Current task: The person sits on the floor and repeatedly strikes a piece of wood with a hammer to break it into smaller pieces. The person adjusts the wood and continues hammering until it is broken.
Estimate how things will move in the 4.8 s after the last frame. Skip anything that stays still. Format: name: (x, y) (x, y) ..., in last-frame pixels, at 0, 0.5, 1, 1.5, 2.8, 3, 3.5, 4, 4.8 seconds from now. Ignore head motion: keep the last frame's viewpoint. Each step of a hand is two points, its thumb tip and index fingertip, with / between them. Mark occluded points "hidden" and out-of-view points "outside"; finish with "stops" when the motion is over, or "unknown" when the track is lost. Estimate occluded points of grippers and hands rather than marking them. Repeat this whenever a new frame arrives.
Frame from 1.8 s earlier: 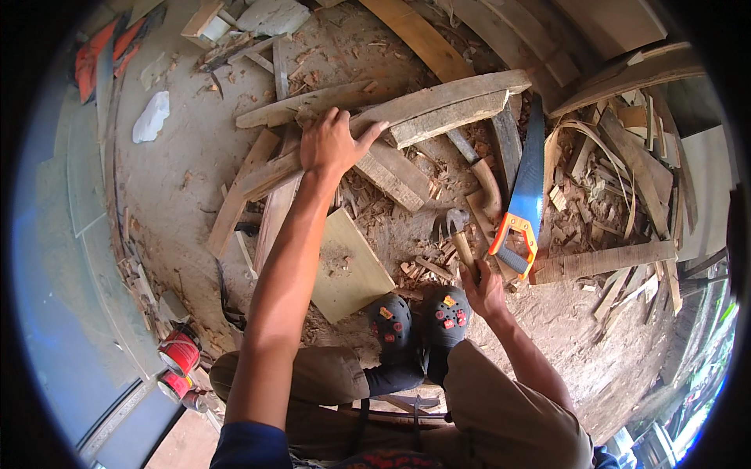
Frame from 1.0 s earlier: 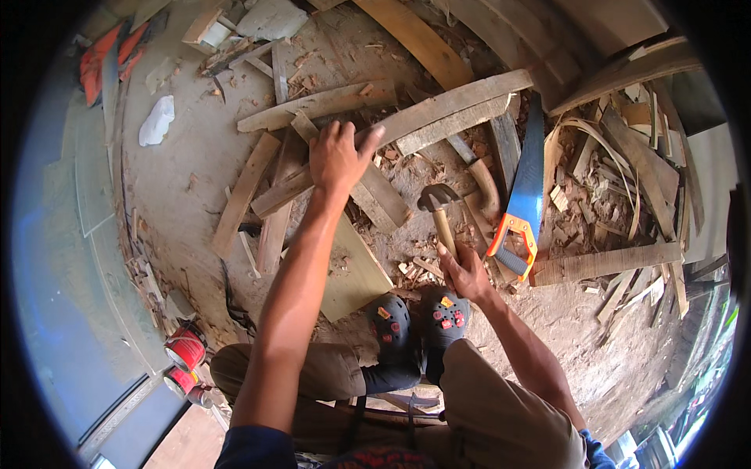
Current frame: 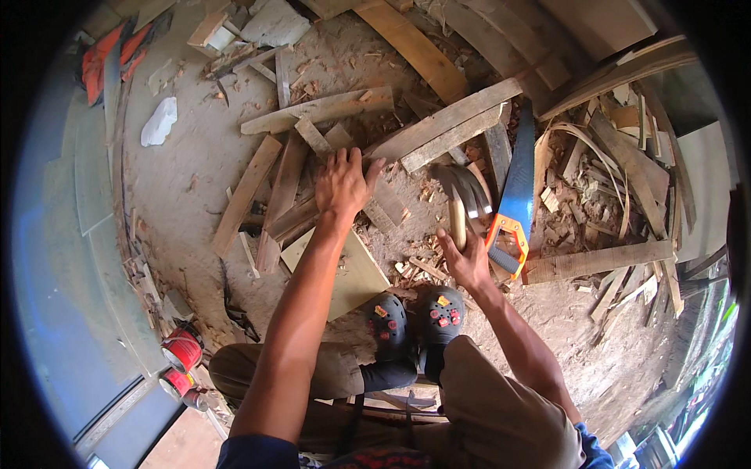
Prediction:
claw hammer with wooden handle: (459, 211) (447, 196) (535, 227) (656, 230) (478, 201) (477, 185) (442, 211) (463, 204) (495, 182)
long wooden beam with attached strip: (390, 149) (401, 145) (393, 146) (390, 154) (400, 152) (394, 155) (389, 162) (405, 156) (392, 162)
left hand: (378, 161)/(354, 159) (380, 158)/(357, 156) (375, 149)/(357, 153) (371, 152)/(353, 156) (380, 135)/(369, 162) (365, 130)/(357, 160) (364, 135)/(352, 163) (377, 121)/(368, 147) (362, 129)/(354, 157)
right hand: (438, 236)/(447, 248) (448, 218)/(451, 215) (464, 212)/(470, 211) (544, 193)/(537, 214) (465, 215)/(466, 217) (456, 208)/(458, 206) (438, 230)/(442, 222) (499, 216)/(503, 219) (459, 208)/(461, 216)

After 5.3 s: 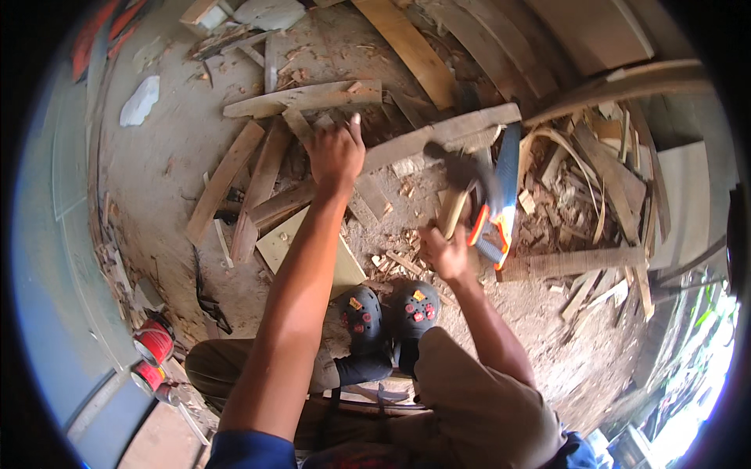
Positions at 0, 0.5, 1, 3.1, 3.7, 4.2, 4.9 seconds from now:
claw hammer with wooden handle: (454, 202) (441, 219) (530, 236) (543, 231) (501, 227) (480, 210) (498, 290)
long wooden beam with attached strip: (385, 154) (390, 156) (381, 155) (371, 161) (377, 159) (380, 158) (383, 154)
left hand: (358, 119)/(343, 134) (357, 117)/(340, 123) (347, 117)/(331, 123) (331, 125)/(326, 128) (336, 122)/(331, 123) (336, 124)/(330, 124) (302, 196)/(301, 188)
right hand: (422, 231)/(423, 231) (422, 231)/(427, 223) (455, 206)/(455, 218) (464, 239)/(463, 242) (440, 253)/(441, 254) (440, 238)/(449, 252) (471, 312)/(481, 325)

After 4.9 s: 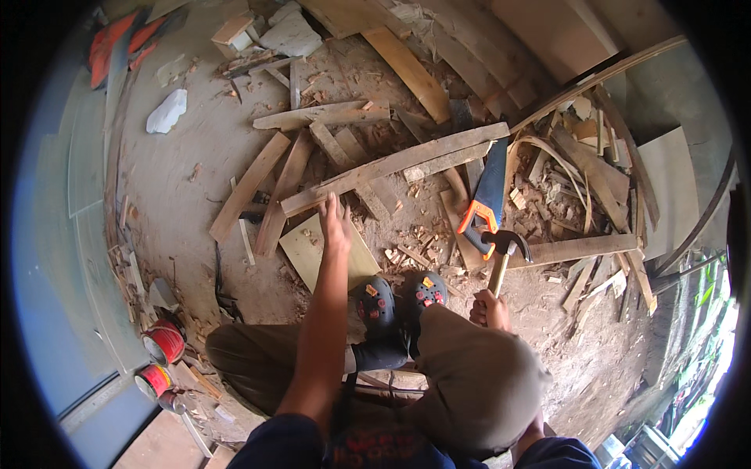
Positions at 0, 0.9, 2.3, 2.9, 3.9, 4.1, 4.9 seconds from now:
claw hammer with wooden handle: (499, 270) (571, 340) (353, 362) (379, 365) (415, 382) (407, 377) (401, 360)
long wooden beam with attached strip: (393, 163) (173, 150) (185, 285) (223, 308) (402, 159) (464, 120) (494, 113)
right hand: (477, 293)/(487, 303) (546, 341)/(540, 356) (353, 377)/(367, 388) (366, 375)/(379, 386) (389, 398)/(399, 409) (384, 398)/(392, 412) (381, 384)/(383, 402)

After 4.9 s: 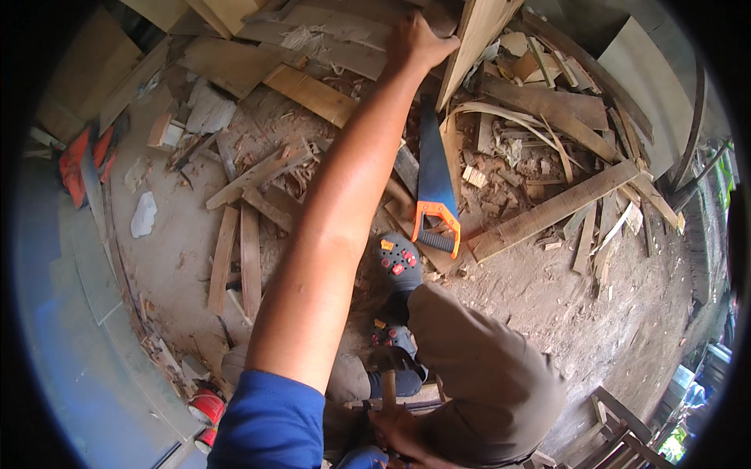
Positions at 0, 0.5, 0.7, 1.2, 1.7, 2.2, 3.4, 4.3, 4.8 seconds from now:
claw hammer with wooden handle: (388, 385) (389, 384) (387, 387) (462, 318) (488, 196) (480, 192) stops
long wooden beam with attached strip: (408, 100) (359, 137) (339, 151) (346, 151) (346, 151) (346, 151) (331, 206) (312, 205) (321, 212)
short wooden block with broken slat: (272, 206) (272, 206) (272, 206) (272, 206) (284, 212) (275, 216) (265, 255) (236, 272) (258, 275)
left hand: (457, 38)/(421, 14) (365, 152)/(344, 135) (327, 191)/(302, 173) (328, 229)/(296, 234) (346, 218)/(301, 231) (337, 235)/(296, 241) (321, 293)/(284, 281) (291, 291)/(258, 294) (307, 302)/(269, 303)
right hand: (370, 411)/(378, 427) (368, 415)/(377, 429) (368, 415)/(376, 427) (434, 378)/(451, 386) (479, 216)/(490, 219) (385, 186)/(384, 149) (337, 237)/(310, 210) (309, 232)/(284, 200) (320, 238)/(290, 210)

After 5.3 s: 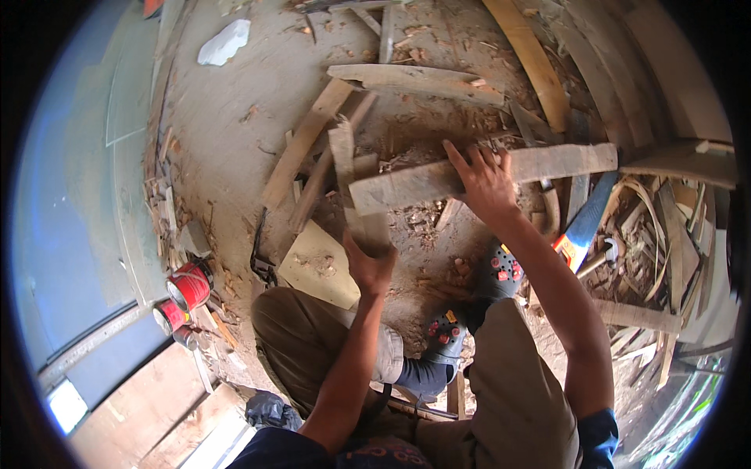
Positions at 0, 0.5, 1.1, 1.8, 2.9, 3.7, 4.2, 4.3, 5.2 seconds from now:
long wooden beam with attached strip: (483, 172) (497, 164) (499, 157) (510, 154) (500, 156) (511, 131) (525, 157) (527, 157) (498, 161)
hand saw with orange handle: (583, 225) (583, 225) (586, 228) (592, 238) (636, 294) stops
short wooden block with broken slat: (360, 188) (382, 179) (382, 179) (382, 179) (382, 179) (382, 179) (382, 179) (382, 179) (364, 191)
dark grey wooden plank: (578, 188) (578, 188) (578, 188) (578, 188) (578, 188) (591, 171) (592, 182) (593, 186) (595, 188)
left hand: (392, 246)/(346, 227) (389, 226)/(341, 200) (516, 176)/(510, 133) (510, 170)/(502, 131) (508, 177)/(505, 138) (519, 155)/(498, 109) (536, 177)/(531, 135) (535, 179)/(533, 137) (388, 238)/(377, 222)
right hand: (458, 197)/(449, 142) (458, 206)/(477, 160) (566, 228)/(601, 230) (585, 242)/(580, 245) (570, 258)/(597, 248) (572, 214)/(597, 208) (573, 213)/(596, 211) (573, 214)/(600, 211) (544, 179)/(548, 137)

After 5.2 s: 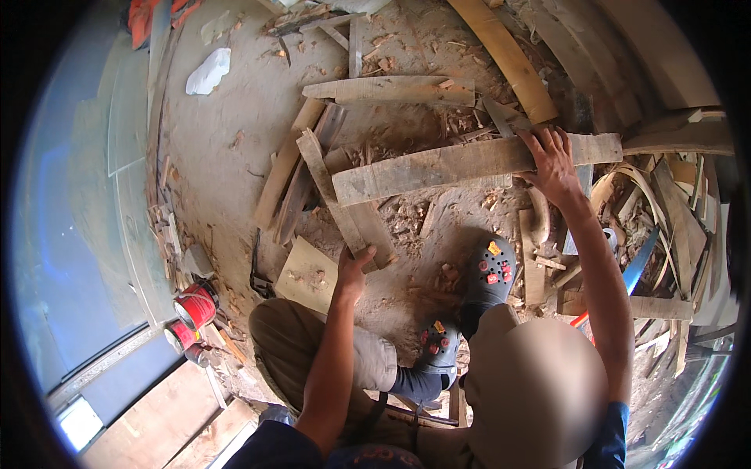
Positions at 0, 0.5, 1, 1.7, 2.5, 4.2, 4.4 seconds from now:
short wooden block with broken slat: (345, 205) (355, 208) (355, 200) (342, 175) stops
dark grey wooden plank: (580, 176) (580, 176) (580, 176) (580, 176) (568, 160) (558, 180) (558, 180)
left hand: (373, 249)/(364, 234) (368, 265)/(368, 240) (358, 247)/(354, 231) (389, 171)/(370, 155) (467, 178)/(456, 135) (465, 177)/(450, 136) (461, 175)/(448, 135)
right hand: (526, 174)/(523, 129) (530, 179)/(524, 134) (520, 179)/(516, 134) (519, 180)/(534, 141) (558, 208)/(584, 194) (606, 246)/(624, 241) (581, 278)/(591, 270)

